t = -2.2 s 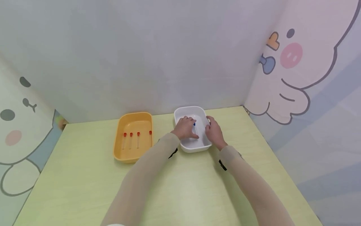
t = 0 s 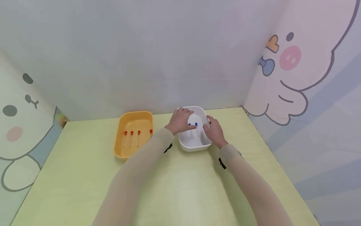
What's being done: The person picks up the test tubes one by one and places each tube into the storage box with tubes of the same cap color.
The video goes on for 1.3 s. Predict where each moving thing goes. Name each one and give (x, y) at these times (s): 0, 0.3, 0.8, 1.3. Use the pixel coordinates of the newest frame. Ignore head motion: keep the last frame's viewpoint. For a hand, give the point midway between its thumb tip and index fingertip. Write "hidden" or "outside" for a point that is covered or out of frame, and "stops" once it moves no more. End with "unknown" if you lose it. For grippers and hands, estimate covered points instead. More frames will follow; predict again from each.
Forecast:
left hand: (195, 120) (187, 117) (168, 118) (142, 123)

